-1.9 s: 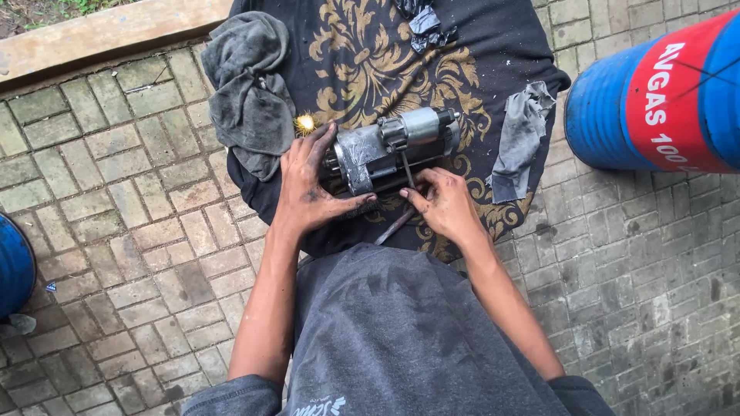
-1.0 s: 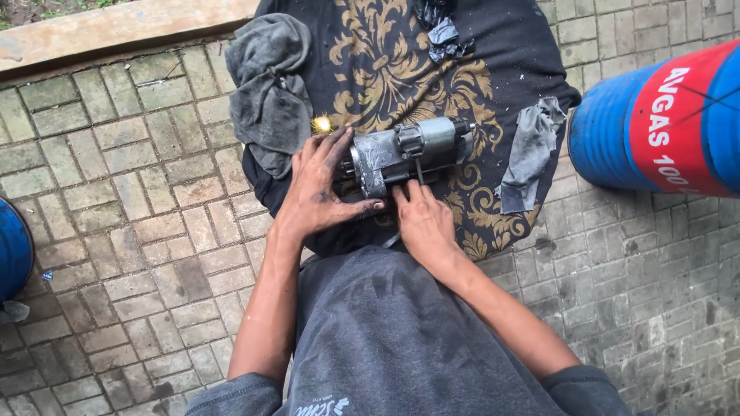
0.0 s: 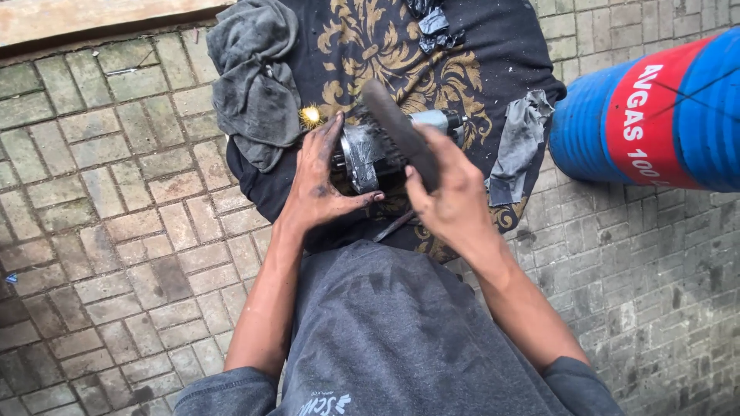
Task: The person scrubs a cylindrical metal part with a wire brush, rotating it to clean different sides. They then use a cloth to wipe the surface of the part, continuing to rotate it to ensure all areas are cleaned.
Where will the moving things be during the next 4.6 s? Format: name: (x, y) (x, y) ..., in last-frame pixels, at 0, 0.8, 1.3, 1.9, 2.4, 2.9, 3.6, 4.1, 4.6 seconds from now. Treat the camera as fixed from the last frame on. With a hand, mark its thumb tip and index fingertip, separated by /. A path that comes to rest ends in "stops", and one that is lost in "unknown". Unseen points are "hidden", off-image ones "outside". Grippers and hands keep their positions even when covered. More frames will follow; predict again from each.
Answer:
metal starter motor: (391, 150) (393, 141) (391, 135) (396, 136) (394, 139) (393, 141) (391, 144) (392, 141) (400, 141)
wooden-handled wire brush: (401, 136) (386, 134) (366, 125) (361, 112) (361, 130) (372, 124) (391, 141) (383, 140) (373, 124)
left hand: (381, 200)/(342, 114) (374, 192)/(332, 114) (371, 188)/(332, 113) (371, 193)/(333, 118) (374, 193)/(334, 117) (373, 194)/(332, 118) (375, 196)/(335, 121) (374, 192)/(333, 117) (371, 189)/(337, 121)
right hand: (412, 173)/(416, 132) (392, 182)/(388, 127) (380, 170)/(367, 119) (367, 157)/(362, 104) (377, 181)/(363, 123) (389, 170)/(375, 119) (401, 186)/(393, 141) (397, 185)/(379, 141) (383, 172)/(376, 123)

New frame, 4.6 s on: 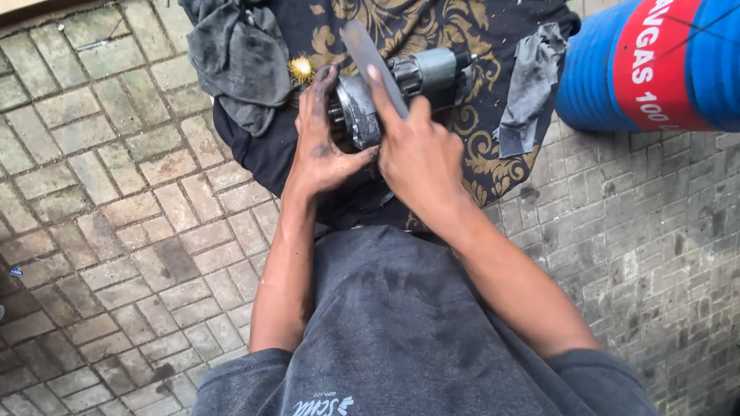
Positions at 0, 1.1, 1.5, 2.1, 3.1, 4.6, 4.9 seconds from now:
metal starter motor: (405, 90) (409, 93) (399, 92) (398, 91) (393, 92) (392, 99) (396, 90)
wooden-handled wire brush: (375, 72) (378, 69) (437, 149) (371, 95) (377, 138) (406, 159) (348, 70)
right hand: (388, 126)/(377, 70) (397, 132)/(376, 71) (451, 194)/(442, 147) (386, 142)/(372, 98) (395, 180)/(379, 131) (419, 201)/(403, 146) (370, 115)/(356, 62)

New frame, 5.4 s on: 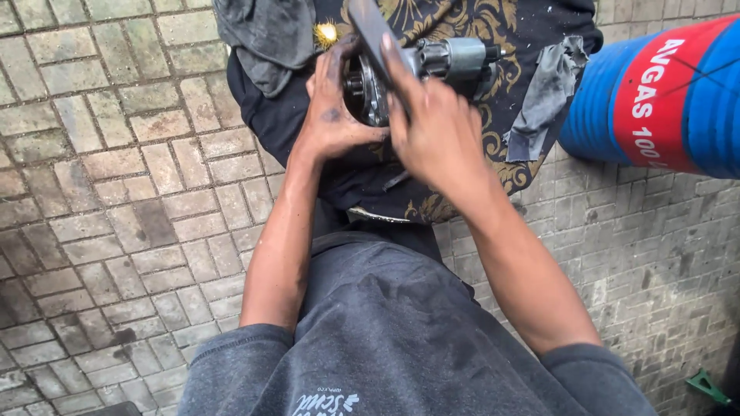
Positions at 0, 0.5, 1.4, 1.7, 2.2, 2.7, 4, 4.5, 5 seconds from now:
wooden-handled wire brush: (378, 44) (381, 58) (390, 55) (421, 148) (413, 156) (418, 147) (379, 81) (380, 93) (387, 107)
right hand: (398, 93)/(394, 35) (394, 105)/(389, 51) (400, 98)/(398, 42) (424, 185)/(420, 132) (420, 201)/(419, 153) (424, 190)/(422, 140) (396, 125)/(384, 74) (393, 135)/(385, 78) (399, 147)/(391, 88)

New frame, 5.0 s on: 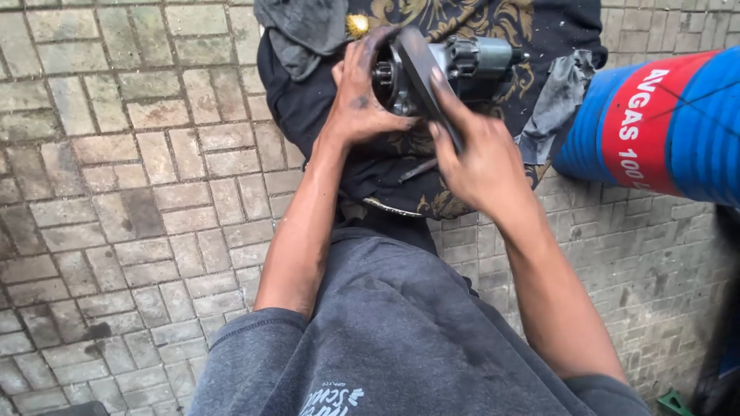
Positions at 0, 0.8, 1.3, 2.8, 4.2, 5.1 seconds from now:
wooden-handled wire brush: (429, 87) (420, 42) (406, 26) (445, 53) (440, 129) (457, 145)
left hand: (419, 121)/(392, 31) (415, 119)/(389, 26) (409, 125)/(378, 30) (424, 126)/(397, 28) (424, 128)/(406, 32) (426, 122)/(407, 38)
right hand: (437, 127)/(434, 68) (427, 78)/(429, 20) (417, 69)/(410, 11) (456, 97)/(466, 37) (431, 150)/(454, 114) (447, 171)/(480, 145)

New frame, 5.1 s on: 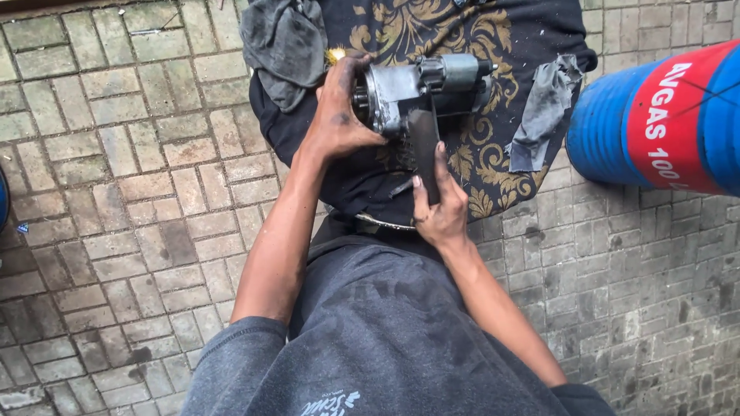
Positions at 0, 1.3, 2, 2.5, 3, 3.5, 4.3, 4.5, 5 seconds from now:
wooden-handled wire brush: (424, 157) (378, 74) (405, 112) (398, 104) (402, 114) (387, 84) (377, 103) (388, 88) (415, 104)
right hand: (421, 182)/(443, 154) (386, 115)/(394, 54) (417, 149)/(420, 89) (411, 140)/(411, 86) (410, 148)/(418, 96) (406, 123)/(404, 66) (398, 135)/(392, 79) (409, 121)/(400, 64) (420, 131)/(419, 77)

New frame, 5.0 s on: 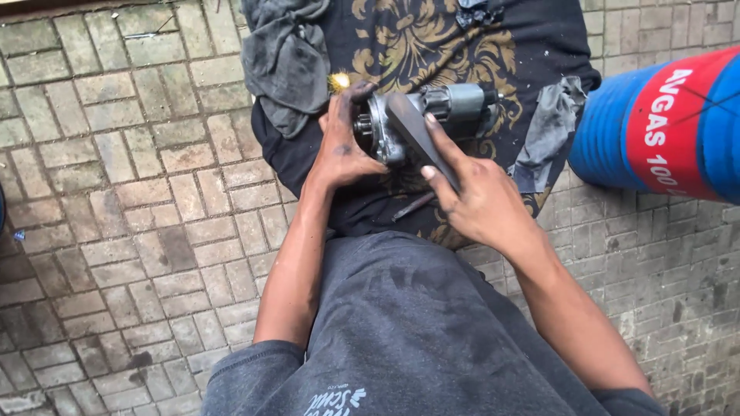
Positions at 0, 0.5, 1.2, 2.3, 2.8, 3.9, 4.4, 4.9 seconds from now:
wooden-handled wire brush: (422, 142) (385, 89) (418, 161) (398, 150) (401, 151) (398, 101) (404, 105) (421, 124)
right hand: (427, 170)/(426, 114) (402, 113)/(400, 61) (431, 193)/(428, 139) (413, 176)/(407, 129) (415, 177)/(410, 128) (412, 132)/(414, 73) (408, 141)/(414, 91) (421, 142)/(426, 134)

